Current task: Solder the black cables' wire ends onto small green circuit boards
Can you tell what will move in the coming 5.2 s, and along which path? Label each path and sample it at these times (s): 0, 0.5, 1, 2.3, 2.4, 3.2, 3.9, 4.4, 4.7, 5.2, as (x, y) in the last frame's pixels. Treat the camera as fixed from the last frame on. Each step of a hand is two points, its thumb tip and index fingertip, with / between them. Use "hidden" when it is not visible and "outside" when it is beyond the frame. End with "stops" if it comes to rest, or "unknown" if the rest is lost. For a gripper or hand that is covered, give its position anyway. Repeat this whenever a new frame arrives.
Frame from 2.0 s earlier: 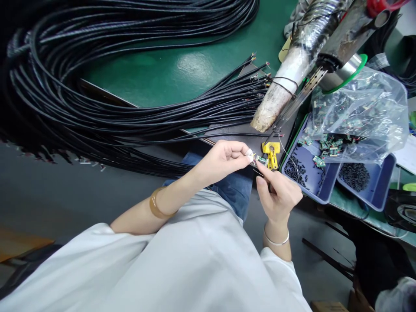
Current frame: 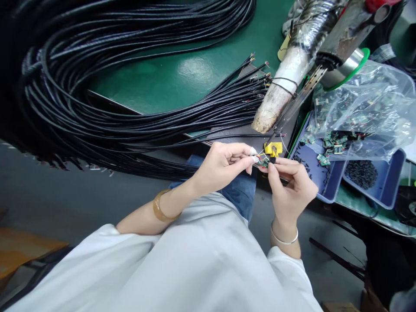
black cable: (239, 159) (239, 164) (238, 166) (243, 161) (244, 160) (245, 150) (243, 152) (244, 152) (243, 158) (243, 165)
small green circuit board: (265, 160) (266, 163) (264, 163) (266, 161) (266, 159) (269, 151) (268, 152) (267, 153) (269, 157) (260, 179)
left hand: (258, 160)/(257, 166) (259, 166)/(257, 170) (257, 164)/(255, 166) (260, 160)/(258, 162) (259, 159)/(259, 160) (258, 150)/(262, 148) (255, 152)/(260, 153) (256, 152)/(260, 154) (259, 158)/(259, 157) (261, 178)/(255, 179)
right hand: (269, 166)/(272, 169) (267, 174)/(263, 163) (265, 175)/(262, 164) (277, 171)/(282, 171) (269, 168)/(273, 170) (269, 159)/(272, 159) (269, 161)/(269, 163) (267, 164)/(269, 167) (270, 164)/(272, 165) (265, 175)/(261, 172)

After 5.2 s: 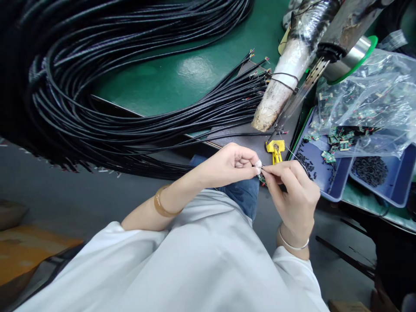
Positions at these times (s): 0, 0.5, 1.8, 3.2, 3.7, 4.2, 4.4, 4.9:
black cable: (244, 165) (243, 158) (246, 149) hidden (238, 167) (245, 171) (245, 173) (236, 164)
small green circuit board: (262, 179) (267, 160) (270, 151) hidden (265, 163) (269, 160) stops
tiny black sleeve: hidden hidden hidden (308, 157) (288, 180) (268, 169) (266, 169) hidden
left hand: (262, 177)/(256, 178) (261, 157)/(259, 163) (264, 148)/(262, 154) unknown
right hand: (266, 174)/(262, 171) (317, 180)/(335, 179) (270, 159)/(270, 163) (310, 158)/(310, 159) (294, 183)/(293, 182) (273, 169)/(266, 173) (271, 168)/(266, 175) (320, 186)/(329, 177)

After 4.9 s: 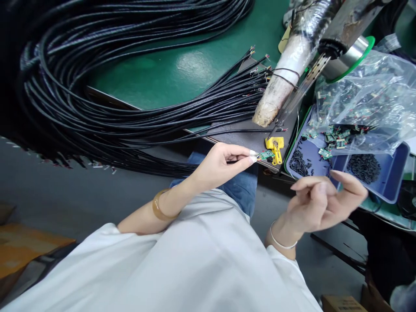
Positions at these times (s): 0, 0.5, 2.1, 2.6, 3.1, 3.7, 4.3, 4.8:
black cable: (236, 159) (242, 150) (233, 177) hidden hidden hidden hidden hidden
small green circuit board: (266, 155) (268, 143) (252, 178) hidden hidden hidden hidden hidden
black cable: (242, 131) (242, 131) (242, 131) (240, 125) (263, 204) (246, 157) (248, 158) (247, 160)
small green circuit board: hidden hidden hidden (329, 157) (334, 152) (265, 162) (260, 175) (274, 156)
left hand: (257, 162)/(258, 161) (260, 150)/(258, 149) (242, 179)/(242, 181) (235, 127)/(234, 130) (267, 214)/(275, 213) (266, 167)/(261, 161) (267, 164)/(258, 164) (270, 159)/(259, 162)
right hand: (318, 179)/(327, 171) (272, 159)/(275, 158) unknown

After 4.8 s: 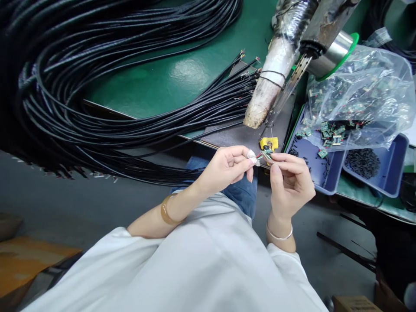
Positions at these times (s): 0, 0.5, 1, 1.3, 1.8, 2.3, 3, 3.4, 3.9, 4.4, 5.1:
black cable: (242, 162) (238, 159) (239, 152) (241, 146) stops
small green circuit board: (267, 157) (259, 159) (261, 146) (266, 139) stops
left hand: (262, 160)/(254, 164) (256, 158)/(253, 157) (256, 152)/(254, 151) (259, 148)/(255, 147) (260, 143)/(255, 143) (259, 145)/(254, 145) (259, 144)/(254, 145) (257, 146)/(252, 147) (258, 144)/(254, 146) (257, 147)/(253, 147) (258, 146)/(258, 143)
right hand: (271, 166)/(273, 165) (263, 169)/(263, 169) (262, 160)/(262, 162) (262, 155)/(262, 160) (263, 153)/(264, 156) (262, 153)/(262, 156) (263, 152)/(262, 155) (262, 154)/(262, 159) (262, 153)/(263, 156) (262, 153)/(263, 156) (264, 148)/(262, 150)

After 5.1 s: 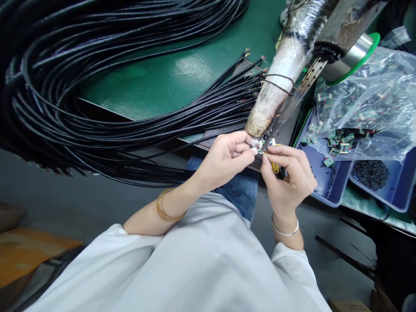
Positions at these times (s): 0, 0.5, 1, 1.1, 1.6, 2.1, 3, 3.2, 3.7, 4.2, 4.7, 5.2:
black cable: (240, 151) (240, 157) (236, 166) (234, 167) (231, 170) (236, 169) (237, 171) (237, 172) (235, 176) (238, 176) (234, 172) (239, 167)
small green circuit board: (268, 145) (267, 153) (265, 170) (267, 172) (262, 166) (264, 166) (265, 174) (267, 177) (266, 173) stops
left hand: (260, 155)/(260, 152) (257, 161)/(255, 160) (257, 168)/(251, 166) (256, 171)/(250, 169) (255, 174)/(247, 172) (256, 174)/(249, 172) (257, 177)/(252, 180) (258, 178)/(253, 182) (255, 181)/(255, 182) (254, 181)/(256, 182) (254, 178)/(252, 179) (257, 174)/(254, 175)
right hand: (266, 157)/(265, 160) (271, 164)/(273, 166) (269, 172)/(275, 174) (278, 173)/(279, 172) (263, 183)/(256, 169) (265, 178)/(261, 166) (258, 191)/(252, 178) (270, 186)/(268, 171) (261, 178)/(260, 177) (263, 176)/(261, 179) (273, 174)/(273, 160) (292, 181)/(295, 167)

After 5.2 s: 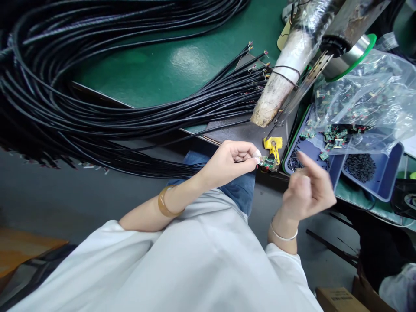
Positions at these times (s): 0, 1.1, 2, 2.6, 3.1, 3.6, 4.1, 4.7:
black cable: (243, 158) (245, 143) stops
small green circuit board: (268, 162) (272, 142) stops
left hand: (261, 164)/(257, 165) (264, 141)/(262, 143) (262, 148)/(259, 150) stops
right hand: (295, 169)/(298, 156) (271, 154)/(271, 157) (268, 155)/(270, 156) (269, 152)/(271, 154) (272, 151)/(272, 154) (270, 151)/(271, 154) (270, 151)/(270, 153) (271, 151)/(272, 157)

